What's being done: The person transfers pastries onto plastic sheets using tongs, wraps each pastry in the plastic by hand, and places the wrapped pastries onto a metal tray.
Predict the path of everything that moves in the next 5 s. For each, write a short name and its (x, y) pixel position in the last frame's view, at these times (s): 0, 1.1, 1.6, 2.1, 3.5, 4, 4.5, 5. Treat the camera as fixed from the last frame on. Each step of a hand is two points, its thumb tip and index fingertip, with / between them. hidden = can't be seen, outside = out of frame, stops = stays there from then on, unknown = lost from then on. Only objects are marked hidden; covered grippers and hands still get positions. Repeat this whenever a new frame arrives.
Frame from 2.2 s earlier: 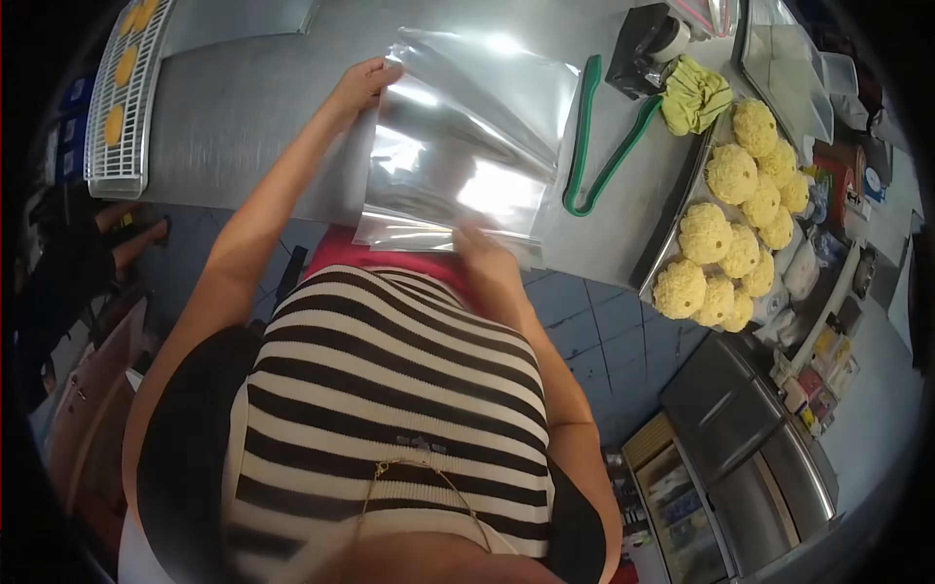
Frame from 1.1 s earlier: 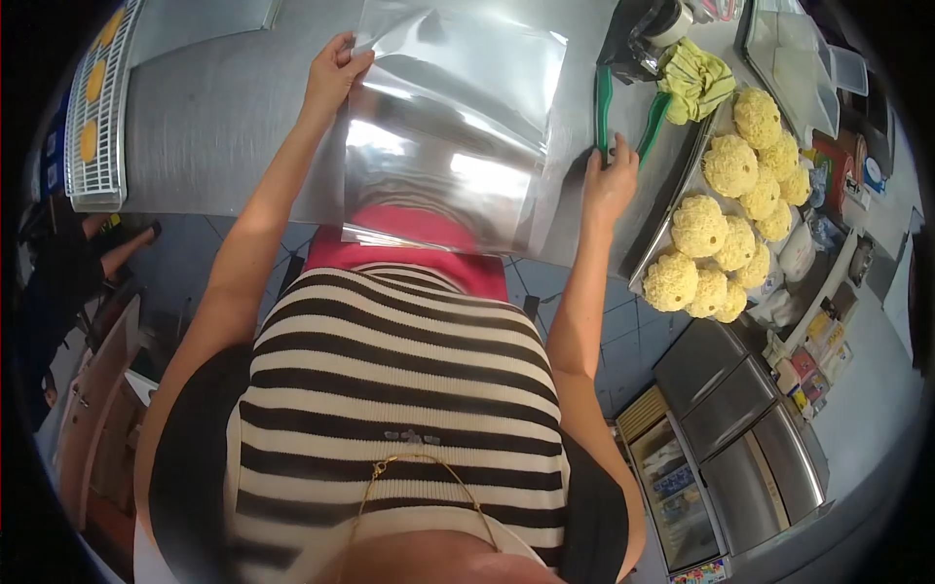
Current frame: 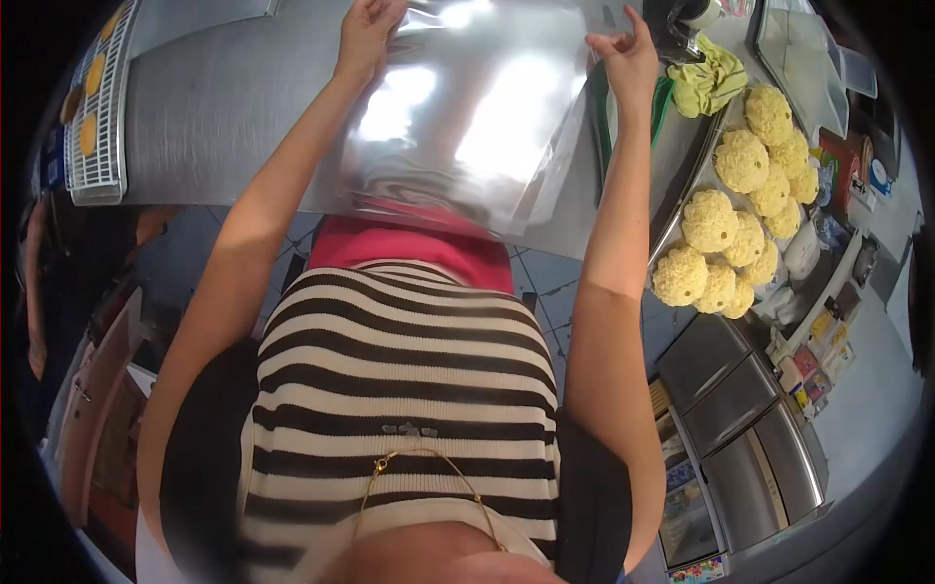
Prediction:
green tongs: (611, 124) (611, 124) (611, 124) (625, 127) (635, 144) (629, 157) (621, 181) (621, 181)
stack of clear plastic sheets: (205, 15) (205, 15) (205, 15) (205, 15) (205, 15) (205, 15) (205, 25) outside
left hand: (394, 4)/outside (348, 146)/(353, 124) (352, 149)/(358, 127) (282, 255)/(281, 249) (370, 246)/(372, 251) (334, 233)/(343, 229) (258, 73)/(254, 52) (247, 50)/(238, 53)
right hand: (588, 34)/(617, 13) (523, 187)/(530, 193) (540, 191)/(565, 181) (596, 162)/(654, 159) (603, 168)/(659, 175) (605, 171)/(658, 173) (575, 367)/(575, 355) (563, 462)/(560, 464)

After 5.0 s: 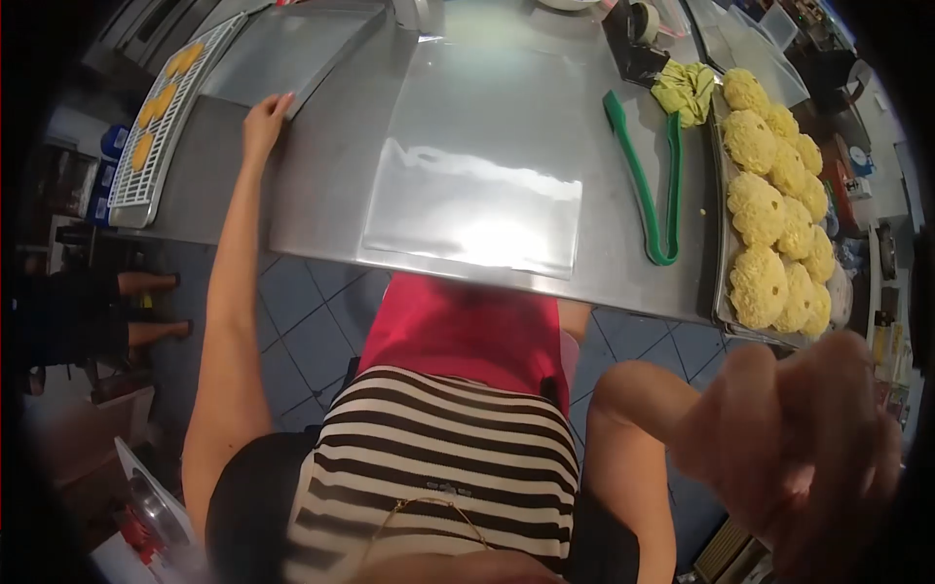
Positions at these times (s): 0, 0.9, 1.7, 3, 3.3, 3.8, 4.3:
green tongs: (652, 178) (652, 178) (649, 177) (732, 361) (743, 342) (750, 349) (746, 297)
stack of clear plastic sheets: (289, 55) (259, 119) (264, 136) stops
round yellow pastry: (758, 288) (758, 288) (758, 288) (758, 288) (760, 284) (775, 286) (751, 190)
left hand: (289, 94)/(281, 105) (270, 175)/(273, 144) (215, 335)/(241, 324) (242, 332)/(248, 351) (384, 167)/(398, 154) (393, 143)/(397, 120) (410, 156)/(415, 115)
right hand: (775, 498)/(782, 489) (806, 459)/(823, 433) (677, 172)/(700, 162) (713, 390)/(757, 384) (727, 370)/(763, 362) (741, 365)/(759, 349) (728, 330)/(761, 293)

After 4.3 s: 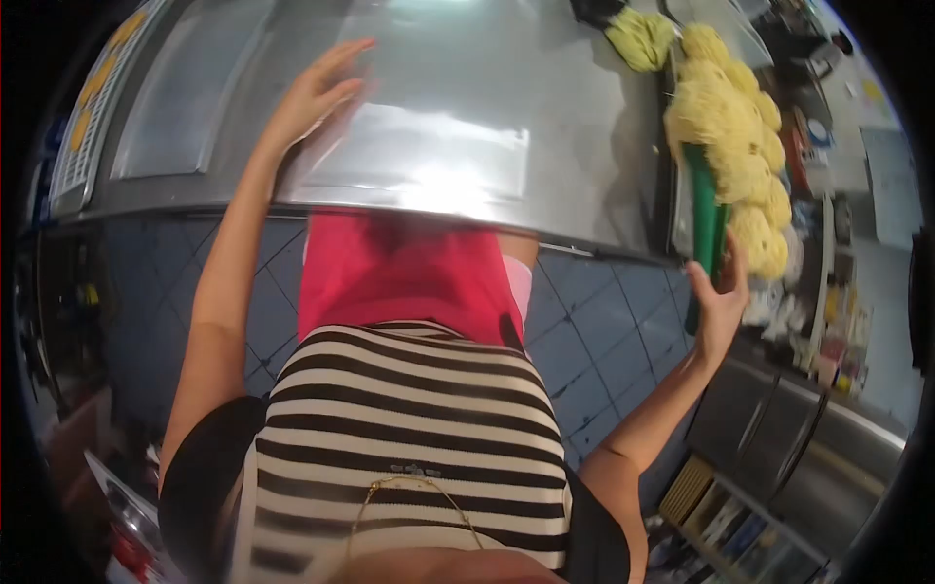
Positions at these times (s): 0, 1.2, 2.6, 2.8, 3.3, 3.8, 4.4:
clear plastic sheet: (431, 95) (431, 95) (432, 106) (433, 98) (436, 78) stops
green tongs: (706, 226) (521, 99) (620, 123) (620, 123) (620, 123) (620, 123) (623, 110)
round yellow pastry: (711, 124) (440, 55) stops
left hand: (357, 84)/(365, 43) (360, 84)/(360, 31) (434, 156)/(432, 150) (430, 143)/(427, 146) stops
right hand: (690, 256)/(721, 224) (543, 145)/(563, 87) (518, 151)/(521, 157) (549, 125)/(549, 134) (460, 271)/(444, 272) (470, 301)/(476, 293) (605, 158)/(623, 140)

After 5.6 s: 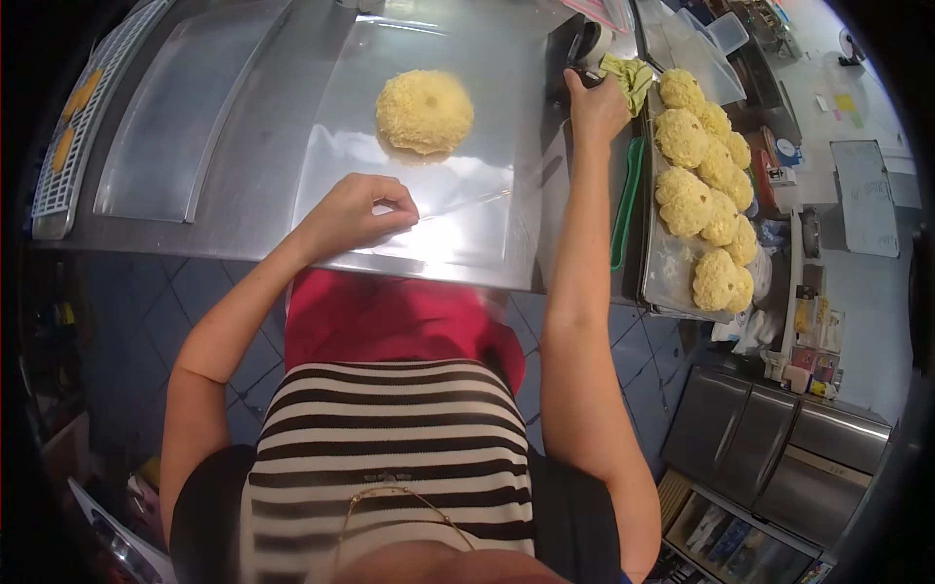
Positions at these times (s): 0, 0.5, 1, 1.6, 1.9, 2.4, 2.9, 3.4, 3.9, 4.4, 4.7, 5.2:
clear plastic sheet: (421, 126) (417, 131) (420, 118) (422, 116) (417, 120) (430, 117) (428, 120) (420, 115) (421, 123) (418, 154) stops
left hand: (411, 222)/(408, 222) (412, 239)/(415, 235) (419, 238)/(446, 213) (414, 234)/(467, 203) (421, 233)/(415, 230) (464, 75)/(465, 62) (454, 88)/(449, 76) (341, 85)/(347, 74) (328, 72)/(323, 71) (321, 122)/(316, 120) (309, 128)/(309, 124) (329, 118)/(326, 115)
right hand: (573, 72)/(601, 84) (531, 163)/(499, 177) (501, 55)/(530, 24) (507, 51)/(515, 22) (515, 45)/(528, 26) (541, 97)/(538, 92) (504, 91)/(503, 73) (511, 113)/(508, 95) (528, 107)/(531, 95) (528, 150)/(536, 130) (530, 149)/(543, 123) (528, 143)/(535, 119)

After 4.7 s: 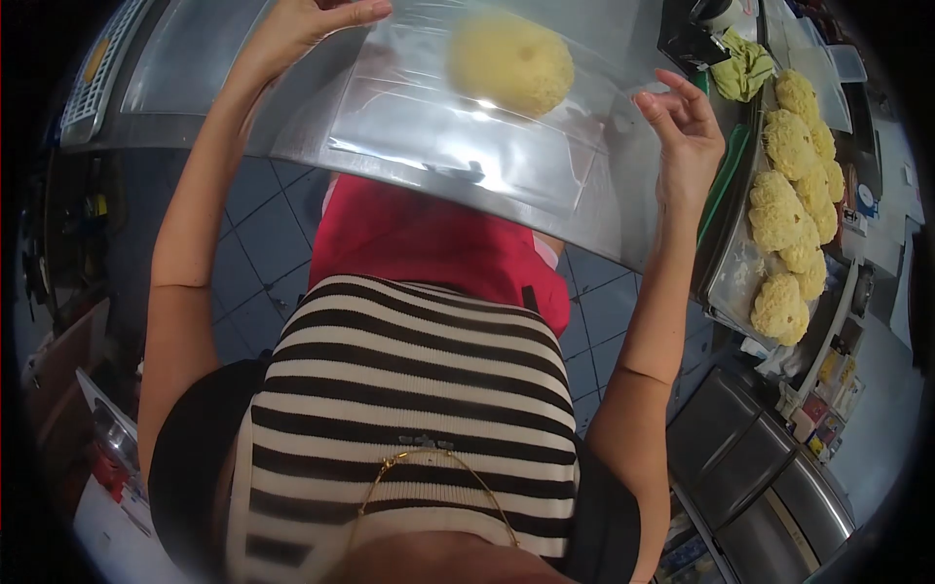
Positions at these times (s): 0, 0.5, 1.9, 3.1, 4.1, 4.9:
left hand: (368, 17)/(369, 12) (395, 7)/(392, 4) (380, 19)/(375, 17) (387, 24)/(380, 34) (406, 40)/(401, 32) (433, 50)/(424, 39)
right hand: (638, 96)/(658, 72) (637, 89)/(648, 65) (629, 102)/(638, 94) (635, 89)/(641, 101) (592, 92)/(591, 88) (567, 98)/(572, 92)

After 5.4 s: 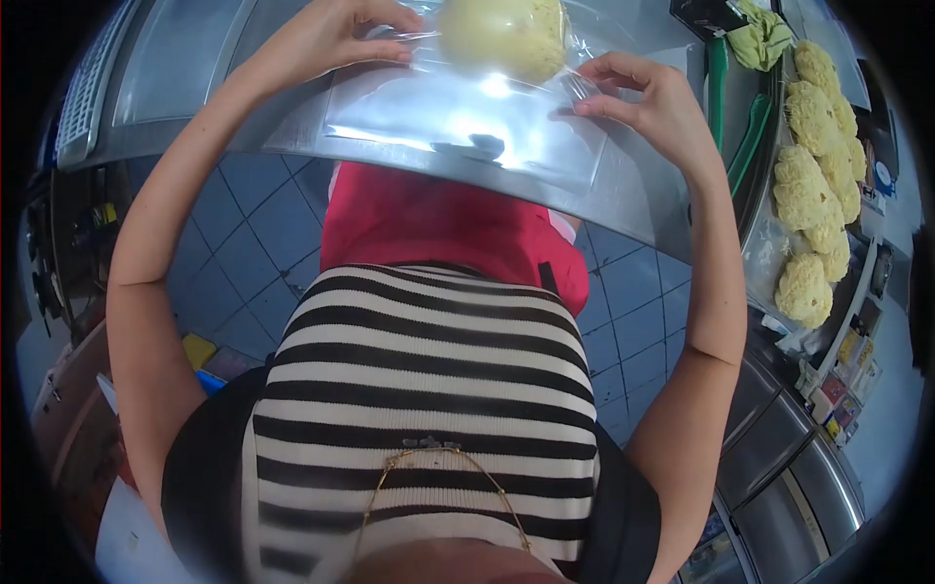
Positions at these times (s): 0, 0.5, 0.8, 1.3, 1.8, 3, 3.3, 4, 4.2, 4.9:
right hand: (584, 100)/(588, 77) (579, 102)/(592, 75) (587, 96)/(588, 78) (580, 60)/(593, 50) (591, 42)/(611, 22) (587, 54)/(599, 34) (582, 59)/(588, 44) (583, 48)/(585, 37) (570, 60)/(571, 35) (549, 89)/(576, 25)

